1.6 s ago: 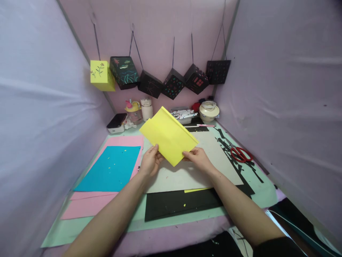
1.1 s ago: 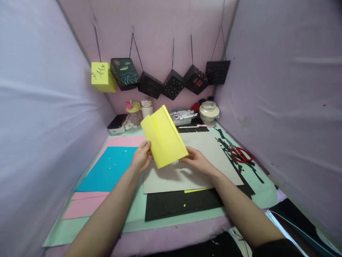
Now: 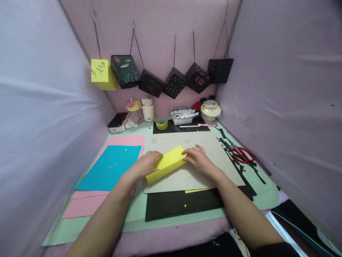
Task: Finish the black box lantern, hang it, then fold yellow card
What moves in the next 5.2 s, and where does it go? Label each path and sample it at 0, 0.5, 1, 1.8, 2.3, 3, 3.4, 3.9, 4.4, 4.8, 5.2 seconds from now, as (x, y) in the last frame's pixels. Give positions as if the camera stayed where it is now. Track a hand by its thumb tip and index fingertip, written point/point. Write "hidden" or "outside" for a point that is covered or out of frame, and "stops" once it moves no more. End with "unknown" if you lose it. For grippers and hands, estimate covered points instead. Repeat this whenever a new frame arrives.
yellow card sheet: (168, 163) (168, 163) (168, 165) (173, 158) (172, 159) (168, 162) (173, 159) (172, 158) (176, 165) (166, 151) (165, 145)
left hand: (160, 169)/(164, 158) (160, 161)/(164, 157) (161, 162)/(165, 158) (167, 161)/(169, 155) (167, 160)/(167, 160) (160, 149)/(167, 156) (174, 162)/(172, 151) (178, 165)/(180, 154) (181, 179)/(184, 173) (176, 162)/(174, 156) (173, 156)/(171, 149)
right hand: (184, 158)/(182, 156) (184, 160)/(184, 158) (182, 157)/(185, 152) (175, 168)/(173, 166) (173, 166)/(170, 157) (175, 164)/(172, 157) (177, 162)/(177, 148) (177, 164)/(178, 143) (181, 166)/(172, 162) (188, 161)/(185, 140) (169, 153)/(170, 119)

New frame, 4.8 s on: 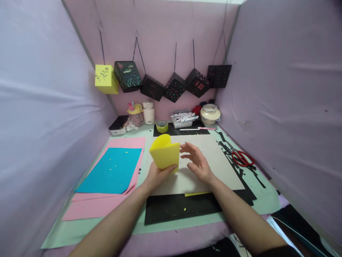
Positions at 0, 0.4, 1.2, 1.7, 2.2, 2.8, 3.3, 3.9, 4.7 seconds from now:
yellow card sheet: (166, 153) (165, 147) (170, 151) (167, 152) (167, 153) (157, 146) (154, 146) (151, 145) (148, 145)
left hand: (176, 165)/(174, 159) (173, 159)/(172, 152) (176, 164)/(174, 156) (177, 164)/(176, 157) (177, 167)/(176, 160) (168, 157)/(167, 152) (165, 155)/(166, 151) (161, 152)/(163, 148) (158, 148)/(160, 144)
right hand: (188, 163)/(185, 143) (169, 155)/(170, 123) (186, 143)/(168, 139) (180, 146)/(166, 149) (172, 153)/(167, 150) (171, 157)/(167, 153) (168, 163)/(165, 159) (167, 161)/(164, 157) (166, 159)/(166, 163)

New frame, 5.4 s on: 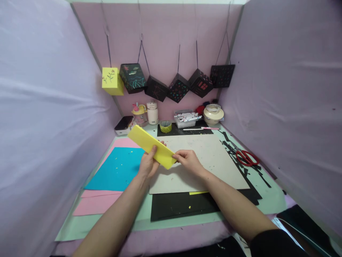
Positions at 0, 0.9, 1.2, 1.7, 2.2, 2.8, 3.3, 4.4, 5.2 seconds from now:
yellow card sheet: (153, 146) (156, 148) (159, 148) (164, 145) (167, 147) (169, 149) (172, 151) (177, 155) (181, 158)
left hand: (156, 145)/(156, 142) (158, 147)/(159, 143) (161, 147)/(162, 145) (170, 154)/(170, 152) (172, 157)/(172, 155) (173, 159)/(173, 157) (174, 160)/(175, 158) (175, 161)/(177, 161) (178, 164)/(180, 163)
right hand: (173, 155)/(172, 160) (174, 155)/(172, 156) (176, 153)/(175, 156) (176, 152)/(176, 153) (177, 152)/(179, 157) (178, 152)/(178, 156) (180, 152)/(179, 155) (186, 152)/(186, 152) (194, 150)/(193, 154)

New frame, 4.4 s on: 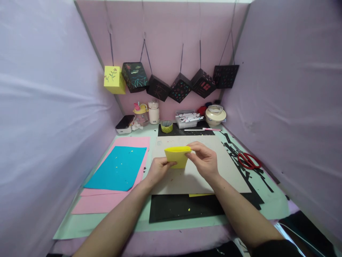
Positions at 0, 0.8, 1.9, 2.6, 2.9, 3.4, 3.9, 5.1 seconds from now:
yellow card sheet: (177, 156) (181, 159) (183, 156) (175, 146) (174, 142) (166, 137) (152, 125) (187, 164)
left hand: (176, 162)/(178, 162) (178, 165)/(180, 164) (184, 150)/(183, 150) (168, 122)/(172, 123) (167, 124)/(168, 124) (163, 126)/(164, 125) (132, 113)/(134, 113) (179, 177)/(181, 165)
right hand: (187, 154)/(187, 153) (195, 152)/(194, 156) (192, 141)/(192, 145) (181, 121)/(182, 127) (172, 120)/(173, 125) (165, 126)/(167, 131) (173, 124)/(174, 127) (209, 167)/(205, 170)

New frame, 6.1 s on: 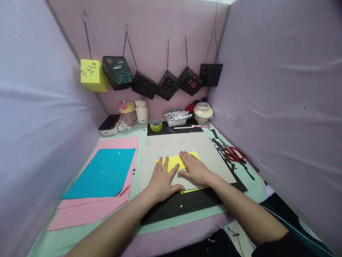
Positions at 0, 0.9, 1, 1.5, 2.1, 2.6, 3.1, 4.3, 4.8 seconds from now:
yellow card sheet: (177, 162) (176, 163) (175, 162) (168, 157) (169, 157) (161, 149) (167, 144) (164, 139) (171, 131)
left hand: (184, 188)/(179, 165) (172, 174)/(170, 159) (171, 173)/(169, 159) (158, 159)/(162, 158) (149, 151)/(153, 156) (157, 154)/(159, 155) (165, 152)/(163, 155) (146, 147)/(149, 148) (142, 148)/(149, 148)
right hand: (177, 173)/(179, 154) (187, 166)/(186, 159) (186, 164)/(187, 162) (178, 150)/(178, 153) (188, 146)/(188, 150) (186, 142)/(184, 141) (166, 151)/(170, 154) (187, 138)/(185, 142) (190, 137)/(186, 142)

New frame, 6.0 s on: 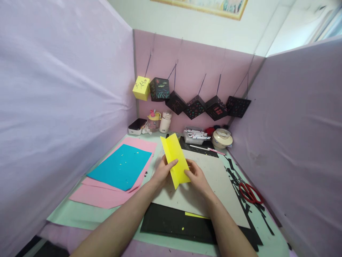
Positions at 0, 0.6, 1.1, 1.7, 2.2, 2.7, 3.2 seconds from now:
yellow card sheet: (175, 160) (175, 161) (181, 152) (185, 158) (180, 153) (181, 159) (179, 165)
left hand: (177, 159)/(174, 154) (173, 159)/(176, 156) (163, 155)/(155, 146) (176, 160)/(163, 147) (157, 150)/(164, 149) (162, 158)/(163, 154) (156, 158)/(151, 146)
right hand: (186, 170)/(184, 160) (182, 170)/(187, 157) (195, 162)/(192, 154) (194, 168)/(188, 162) (203, 165)/(200, 161) (204, 168)/(200, 163) (200, 175)/(204, 162)

